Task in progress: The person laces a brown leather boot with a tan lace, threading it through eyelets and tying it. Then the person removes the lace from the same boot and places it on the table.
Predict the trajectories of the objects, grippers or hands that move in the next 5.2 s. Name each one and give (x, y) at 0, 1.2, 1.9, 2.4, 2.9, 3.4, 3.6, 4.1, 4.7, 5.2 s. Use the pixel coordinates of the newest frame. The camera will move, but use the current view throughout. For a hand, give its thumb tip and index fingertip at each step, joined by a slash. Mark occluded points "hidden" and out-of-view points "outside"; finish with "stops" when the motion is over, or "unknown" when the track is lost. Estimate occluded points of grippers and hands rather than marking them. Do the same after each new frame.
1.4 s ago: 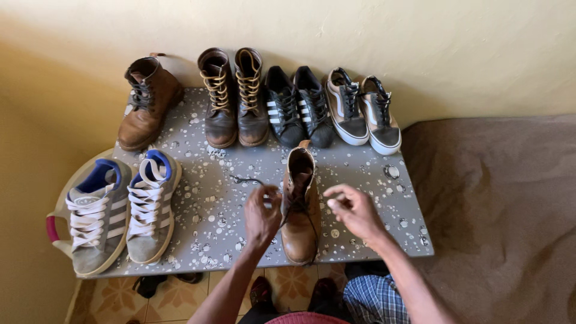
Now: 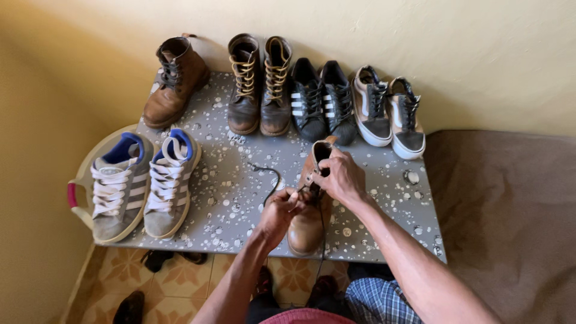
dark boot lace: (301, 191) (289, 192) (271, 199) (263, 199) (266, 200) (282, 195) (267, 180) (273, 204) (267, 188) (266, 187)
left hand: (297, 194)/(302, 194) (278, 200)/(278, 216) (247, 199)/(258, 224) (222, 202)/(236, 221) (215, 208)/(213, 219) (277, 194)/(272, 179) (301, 191)/(300, 185) (269, 180)/(274, 183) (316, 211)/(305, 203) (311, 193)/(305, 194)
right hand: (312, 177)/(320, 169) (319, 169)/(324, 164) (316, 172)/(322, 165) (314, 173)/(322, 165) (314, 176)/(325, 174) (308, 180)/(322, 175) (306, 182)/(320, 177) (306, 185)/(322, 179) (329, 194)/(332, 193) (327, 203)/(327, 202)

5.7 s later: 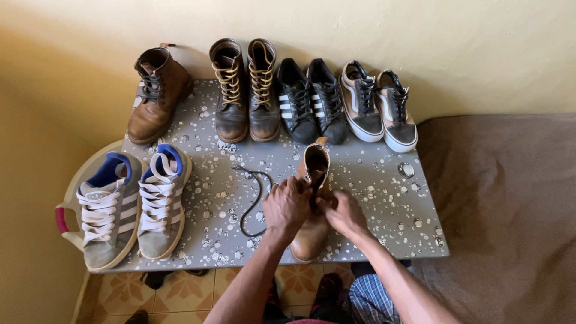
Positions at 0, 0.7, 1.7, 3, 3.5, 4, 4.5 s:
dark boot lace: (257, 200) (325, 205) (317, 214) (308, 209) (298, 200) (290, 199) (287, 199)
left hand: (311, 190)/(296, 188) (309, 192)/(295, 192) (314, 232)/(294, 207) (313, 232)/(290, 201) (289, 194)/(289, 197) (297, 206)/(293, 209) (303, 201)/(297, 205)
right hand: (319, 199)/(331, 197) (376, 209)/(364, 223) (369, 245)/(362, 238) (350, 228)/(326, 206) (320, 210)/(317, 203) (313, 210)/(312, 204) (312, 191)/(314, 188)

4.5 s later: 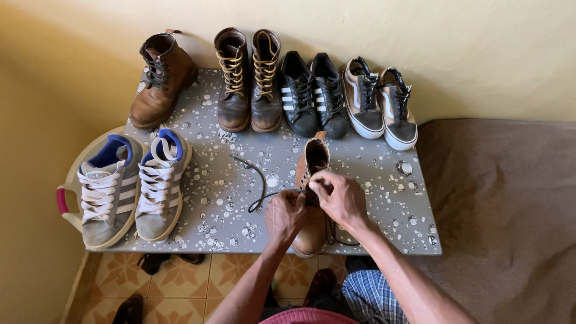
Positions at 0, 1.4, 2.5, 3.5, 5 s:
dark boot lace: (288, 191) (300, 195) (286, 193) (278, 200) (261, 209)
left hand: (303, 194)/(297, 198) (297, 212)/(301, 207) (296, 210)/(302, 218) (282, 210)/(294, 228) (202, 249)/(224, 263)
right hand: (312, 184)/(315, 182) (306, 177)/(317, 178) stops

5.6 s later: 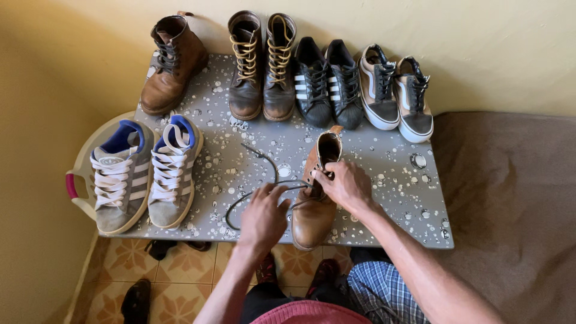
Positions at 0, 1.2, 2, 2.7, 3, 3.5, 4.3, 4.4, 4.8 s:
dark boot lace: (284, 188) (283, 204) (270, 163) (352, 193) (342, 193) (265, 233) (331, 201) (340, 203) (371, 186)
left hand: (288, 201)/(285, 188) (274, 222)/(268, 224) (322, 174)/(307, 180) (310, 188)/(303, 181) (313, 206)/(311, 202) (322, 204)/(321, 198) (319, 225)/(325, 203) (320, 224)/(326, 202) (317, 225)/(320, 207)
right hand: (316, 173)/(328, 183) (319, 187)/(323, 184) (316, 219)/(321, 212) (445, 155)/(445, 181) (368, 195)/(371, 196) (331, 197)/(332, 190) (345, 207)/(336, 186) (349, 206)/(339, 180) (454, 157)/(448, 134)

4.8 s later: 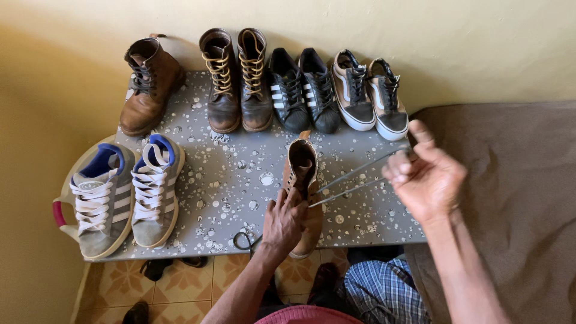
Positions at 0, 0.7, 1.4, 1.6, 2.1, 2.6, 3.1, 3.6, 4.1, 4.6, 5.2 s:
brown leather boot: (302, 194) (303, 196) (301, 198) (301, 198) (299, 194) (300, 194) (290, 196) (291, 196) (305, 188) (289, 186) (308, 181)
dark boot lace: (347, 184) (378, 193) (303, 209) (312, 222) (363, 214) (355, 219) (302, 213) (307, 203) (326, 186) (368, 166) (404, 146)
left hand: (304, 228)/(305, 209) (302, 226)/(305, 214) (286, 213)/(285, 208) (300, 223)/(296, 233) (295, 197)/(275, 207) (290, 189)/(278, 195) (274, 193)/(270, 192) (265, 186)/(263, 190) (282, 173)/(278, 178) (267, 173)/(266, 176) (290, 173)/(285, 176)
right hand: (421, 150)/(413, 129) (459, 134)/(459, 120) (321, 215)/(313, 207) (309, 211)/(303, 204) (310, 211)/(303, 208) (313, 205)/(307, 204) (311, 218)/(314, 216) (340, 209)/(348, 209) (381, 179)/(382, 179) (495, 127)/(507, 145) (531, 96)/(526, 96)

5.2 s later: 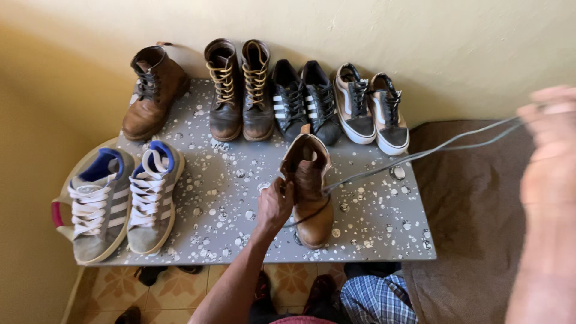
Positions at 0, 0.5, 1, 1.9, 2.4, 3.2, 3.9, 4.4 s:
dark boot lace: (405, 160) (343, 176) (335, 178) (337, 176) (318, 201) (328, 170) (310, 204) (306, 240)
left hand: (291, 182)/(286, 185) (304, 191)/(291, 191) (299, 199)/(289, 199) (327, 228)/(288, 195) (325, 230)/(289, 198) (325, 230)/(289, 199) (315, 233)/(314, 187) (310, 224)/(306, 224)
right hand: (533, 118)/(527, 117) (322, 208)/(320, 197) (325, 201)/(324, 202) (319, 192)/(327, 184) (308, 193)/(309, 197) (348, 149)/(346, 154) (307, 219)/(301, 211) (327, 183)/(333, 183)

